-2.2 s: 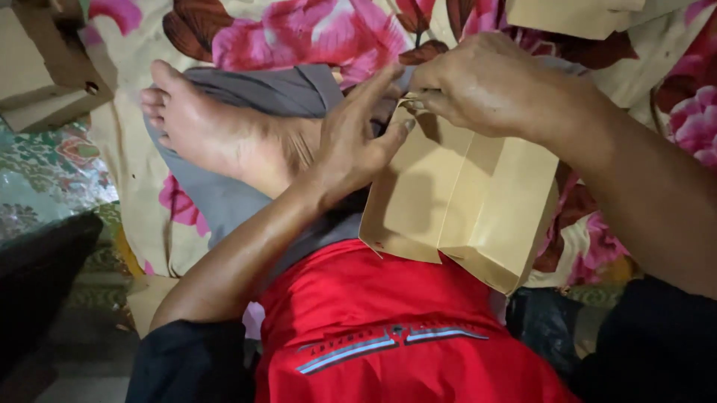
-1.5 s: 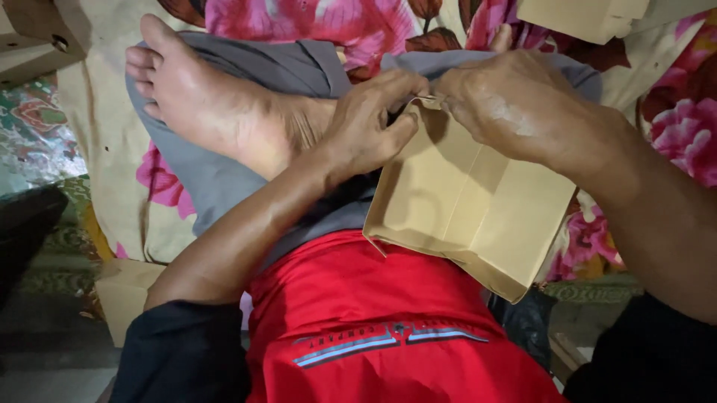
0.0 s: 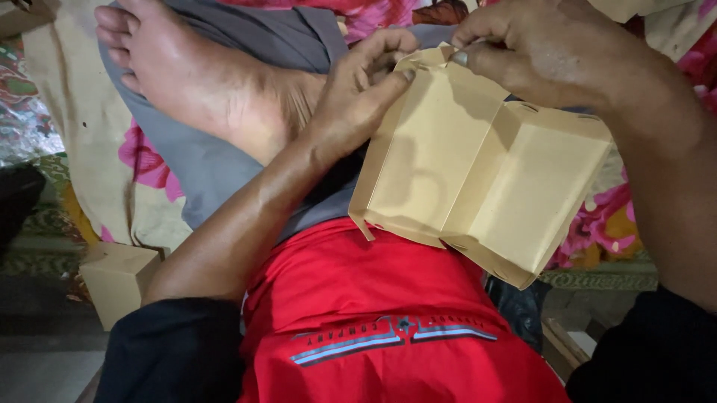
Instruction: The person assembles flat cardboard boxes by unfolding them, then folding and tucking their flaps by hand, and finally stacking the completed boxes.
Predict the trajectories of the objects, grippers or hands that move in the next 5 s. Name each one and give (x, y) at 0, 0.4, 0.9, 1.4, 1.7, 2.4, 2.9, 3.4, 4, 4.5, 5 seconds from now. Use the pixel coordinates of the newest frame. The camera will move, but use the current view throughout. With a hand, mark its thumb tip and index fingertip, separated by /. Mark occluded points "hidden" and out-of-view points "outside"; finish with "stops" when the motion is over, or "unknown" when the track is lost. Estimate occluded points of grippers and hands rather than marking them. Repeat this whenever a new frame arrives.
brown cardboard clamshell box: (476, 168) (475, 164) (472, 165) (470, 169) (474, 170) (470, 172) (469, 170) (482, 166) (541, 91) (512, 23) (467, 22)
left hand: (411, 76)/(417, 56) (403, 56)/(415, 60) (412, 64)/(409, 68) (412, 67)/(412, 69) (418, 79)/(420, 68) (412, 91)/(425, 73) (415, 81)/(426, 67) (409, 92)/(404, 76) (477, 160)/(458, 151) (439, 94)/(444, 69) (395, 76)/(397, 54)
right hand: (462, 55)/(454, 50) (465, 52)/(458, 53) (475, 52)/(464, 34) (455, 58)/(447, 41) (457, 53)/(467, 50) (450, 51)/(453, 44) (456, 47)/(461, 44) (482, 64)/(481, 51) outside (617, 56)/(603, 75) (535, 63)/(527, 79)

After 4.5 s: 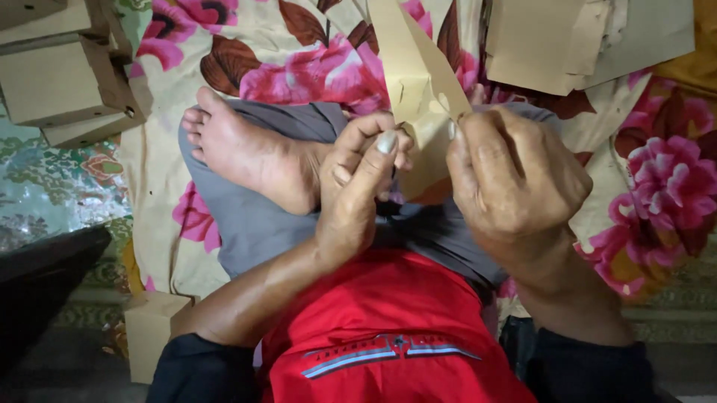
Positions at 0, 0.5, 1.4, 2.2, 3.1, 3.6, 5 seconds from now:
brown cardboard clamshell box: (423, 101) (401, 102) (398, 98) (402, 89) (461, 103) (455, 112) (448, 111)
left hand: (392, 142)/(398, 130) (366, 135)/(369, 124) (361, 126)/(369, 118) (400, 142)/(407, 129) (489, 183)/(498, 176) (491, 186)/(490, 190) (458, 156)/(454, 161)
right hand: (474, 112)/(472, 122) (436, 119)/(436, 128) (418, 131)/(421, 136) (427, 140)/(431, 137) (531, 175)/(530, 172) (517, 186)/(519, 183) (502, 181)/(504, 184)

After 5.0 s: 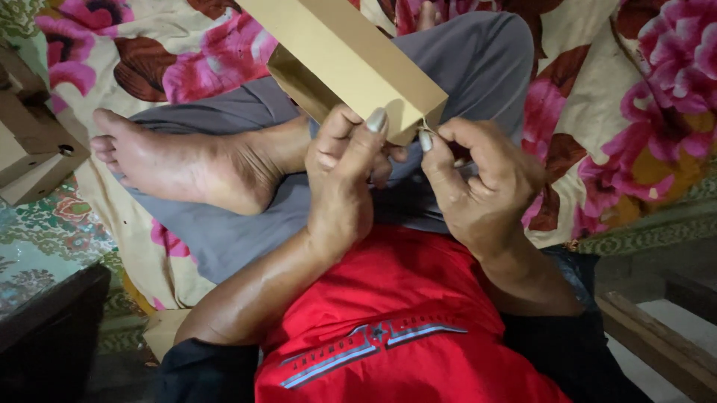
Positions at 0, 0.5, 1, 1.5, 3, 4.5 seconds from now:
brown cardboard clamshell box: (347, 65) (349, 69) (345, 70) (344, 68) (338, 78) (343, 80)
left hand: (373, 118)/(379, 122) (372, 115)/(382, 136) (373, 114)/(383, 135) (376, 118)/(384, 142) (379, 126)/(388, 150) (374, 124)/(384, 144)
right hand: (436, 132)/(440, 135) (429, 134)/(431, 136) (429, 131)/(429, 128) (433, 128)/(435, 131) (423, 128)/(421, 122) (427, 116)/(420, 119)

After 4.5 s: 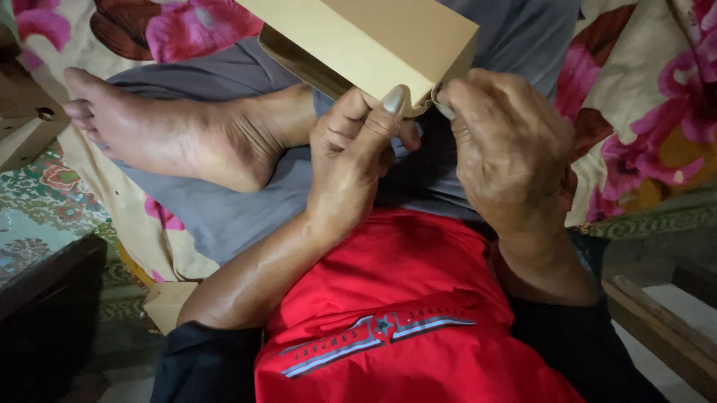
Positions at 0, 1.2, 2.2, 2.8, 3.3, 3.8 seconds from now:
brown cardboard clamshell box: (358, 43) (348, 40) (334, 40) stops
left hand: (395, 99)/(404, 123) (387, 88)/(404, 107) (393, 116)/(401, 105) (393, 108)/(400, 105) (386, 107)/(392, 110) (379, 108)/(388, 125)
right hand: (456, 91)/(448, 93) (447, 90)/(433, 84) (446, 79)/(432, 76) (452, 78)/(430, 74) (438, 89)/(418, 82) (431, 93)/(414, 86)

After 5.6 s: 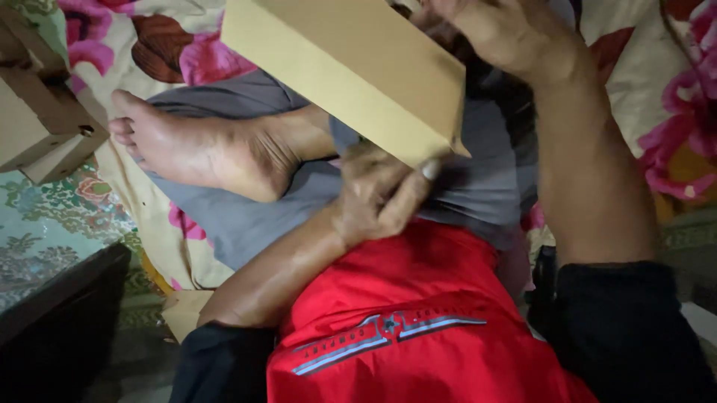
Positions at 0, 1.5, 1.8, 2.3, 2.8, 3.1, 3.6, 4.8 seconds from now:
brown cardboard clamshell box: (353, 73) (424, 118) (430, 102) (427, 92) (428, 90) (430, 89) (433, 90) (445, 79)
left hand: (427, 164)/(434, 167) (400, 145)/(405, 126) (363, 121)/(369, 102) (388, 136)/(380, 105) (391, 125)/(382, 94) (386, 126)/(383, 90) (388, 128)/(388, 88) (401, 117)/(404, 79)

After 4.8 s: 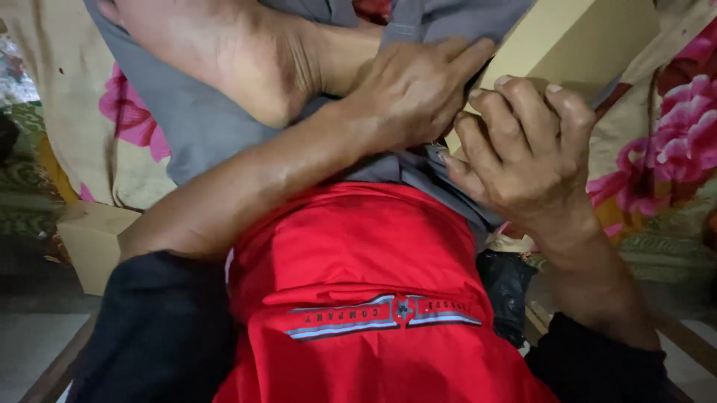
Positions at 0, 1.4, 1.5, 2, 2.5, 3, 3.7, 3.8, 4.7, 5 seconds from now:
brown cardboard clamshell box: (560, 62) (530, 90) (501, 110) (496, 132) (493, 90) (462, 81) (453, 101) (451, 105) (450, 114) (447, 114)
left hand: (467, 85)/(492, 45) (430, 103)/(440, 109) (429, 103)/(445, 91) (423, 81)/(424, 90) (414, 84)/(406, 60) (392, 69)/(358, 6) (385, 110)/(374, 54) (383, 114)/(370, 61) (380, 119)/(381, 79) (378, 113)/(376, 75)
right hand: (445, 148)/(470, 119) (591, 43)/outside (582, 53)/(610, 21) (578, 103)/(581, 100) (558, 102)/(600, 77) (505, 103)/(591, 68) (498, 117)/(552, 85) (491, 125)/(552, 94) (485, 153)/(541, 118) (489, 146)/(526, 117)

